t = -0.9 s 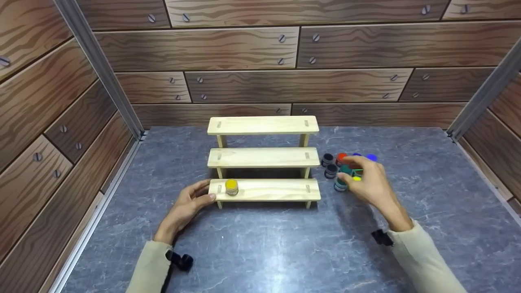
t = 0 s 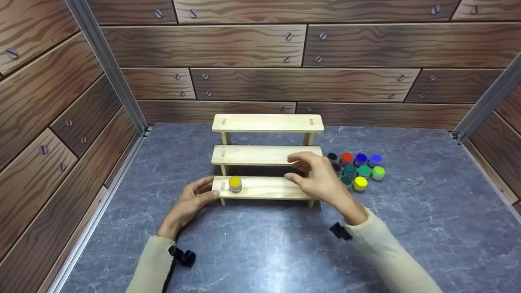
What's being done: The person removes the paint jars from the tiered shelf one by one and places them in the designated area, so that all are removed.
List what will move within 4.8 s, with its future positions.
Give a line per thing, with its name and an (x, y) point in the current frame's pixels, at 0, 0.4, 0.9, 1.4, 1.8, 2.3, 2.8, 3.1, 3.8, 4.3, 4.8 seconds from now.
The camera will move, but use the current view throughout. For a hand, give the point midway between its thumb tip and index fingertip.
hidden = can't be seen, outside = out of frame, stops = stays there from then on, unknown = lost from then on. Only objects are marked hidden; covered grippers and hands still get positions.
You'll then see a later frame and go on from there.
paint jar with ochre-yellow lid: (235, 185) (235, 185) (235, 185) (235, 184) (236, 183) (256, 174) (278, 172) (292, 171) (339, 162) (365, 167) (377, 175)
right hand: (293, 171) (271, 175) (250, 182) (242, 185) (242, 185) (263, 178) (284, 176) (297, 174) (344, 165) (370, 168) (381, 176)

